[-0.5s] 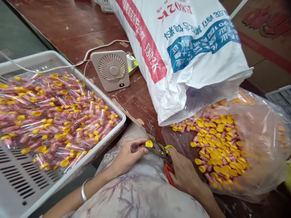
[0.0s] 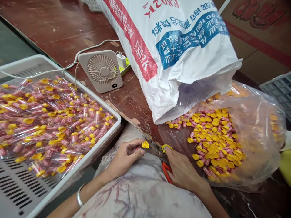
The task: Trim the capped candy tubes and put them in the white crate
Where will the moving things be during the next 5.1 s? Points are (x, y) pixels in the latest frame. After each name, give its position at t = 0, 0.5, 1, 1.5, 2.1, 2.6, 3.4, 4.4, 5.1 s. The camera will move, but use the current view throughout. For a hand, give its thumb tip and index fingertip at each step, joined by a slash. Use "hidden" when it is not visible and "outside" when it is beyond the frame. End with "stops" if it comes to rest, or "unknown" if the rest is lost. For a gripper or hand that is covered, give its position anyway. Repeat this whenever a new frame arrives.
scissors with red and yellow handles: (161, 154) (161, 155) (160, 162) (161, 162) (171, 162) (169, 166) (165, 165) (169, 162) (212, 167)
clear candy tube with yellow cap: (140, 147) (140, 147) (141, 150) (143, 149) (143, 148) (143, 147) (144, 144) (149, 147) (159, 142)
clear candy tube with yellow cap: (130, 150) (130, 150) (131, 151) (133, 151) (133, 152) (134, 151) (137, 147) (142, 149) (154, 143)
left hand: (147, 149)/(150, 145) (148, 150)/(150, 148) (149, 154)/(152, 149) (151, 152)/(153, 146) (150, 150)/(151, 143) (150, 150)/(151, 142) (153, 145)/(150, 141) (160, 151)/(159, 144) (172, 146)/(171, 137)
right hand: (166, 165)/(163, 158) (166, 167)/(163, 157) (163, 173)/(162, 166) (162, 173)/(165, 172) (174, 170)/(179, 172) (169, 170)/(176, 175) (163, 172)/(169, 177) (166, 169)/(172, 169) (202, 167)/(210, 174)

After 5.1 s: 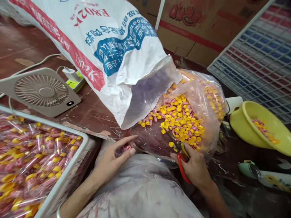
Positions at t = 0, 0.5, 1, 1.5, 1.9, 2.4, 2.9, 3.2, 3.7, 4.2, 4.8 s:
scissors with red and yellow handles: (179, 150) (162, 154) (149, 137) stops
clear candy tube with yellow cap: (125, 148) (134, 141) (126, 145) (141, 151) (137, 156) (138, 152) (139, 148) (140, 149) (157, 150) (151, 147) (146, 149)
clear candy tube with yellow cap: (119, 152) hidden hidden hidden hidden hidden (125, 150) (127, 151) (144, 152) hidden hidden
left hand: (135, 148)/(137, 139) (146, 139)/(138, 141) (136, 147)/(132, 143) (126, 156)/(142, 145) (125, 162)/(137, 160) unknown
right hand: (171, 154)/(179, 157) (162, 160)/(168, 154) (155, 142)/(156, 137) (144, 134)/(131, 146) (136, 140)/(133, 152) (250, 121)/(243, 122) (260, 116)/(256, 115) (178, 150)/(174, 144) (168, 146)/(166, 144) (144, 158)/(148, 141) (172, 143)/(170, 143)

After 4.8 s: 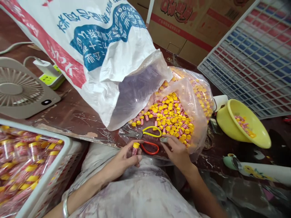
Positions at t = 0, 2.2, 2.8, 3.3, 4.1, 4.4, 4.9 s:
clear candy tube with yellow cap: (135, 151) (104, 147) outside hidden hidden hidden hidden
clear candy tube with yellow cap: hidden (140, 142) (60, 167) (30, 169) hidden hidden hidden
clear candy tube with yellow cap: hidden hidden hidden outside (26, 216) (59, 207) (69, 197)
left hand: (144, 155)/(145, 143) (112, 149)/(115, 140) outside outside (34, 216)/outside (68, 212)/(68, 202) (73, 205)/(69, 192)
right hand: (162, 143)/(161, 142) (135, 149)/(141, 132) (68, 175)/(55, 172) (37, 165)/(39, 167) (28, 207)/(47, 196) (57, 206)/(67, 196) unknown

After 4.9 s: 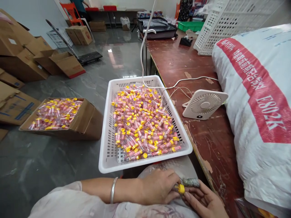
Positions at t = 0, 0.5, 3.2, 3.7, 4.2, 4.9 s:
clear candy tube with yellow cap: (177, 188) (149, 154) hidden hidden hidden hidden
left hand: (178, 200)/(178, 184) (151, 159)/(151, 157) (147, 127)/(147, 120) (135, 130)/(138, 129) unknown

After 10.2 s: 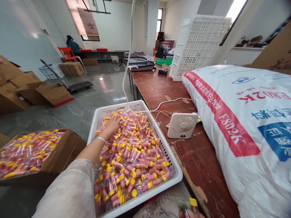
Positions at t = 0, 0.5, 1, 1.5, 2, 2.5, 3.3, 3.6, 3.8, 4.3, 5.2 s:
left hand: (121, 124)/(121, 120) (119, 125)/(118, 120) (128, 123)/(123, 119) outside outside outside outside outside outside outside outside

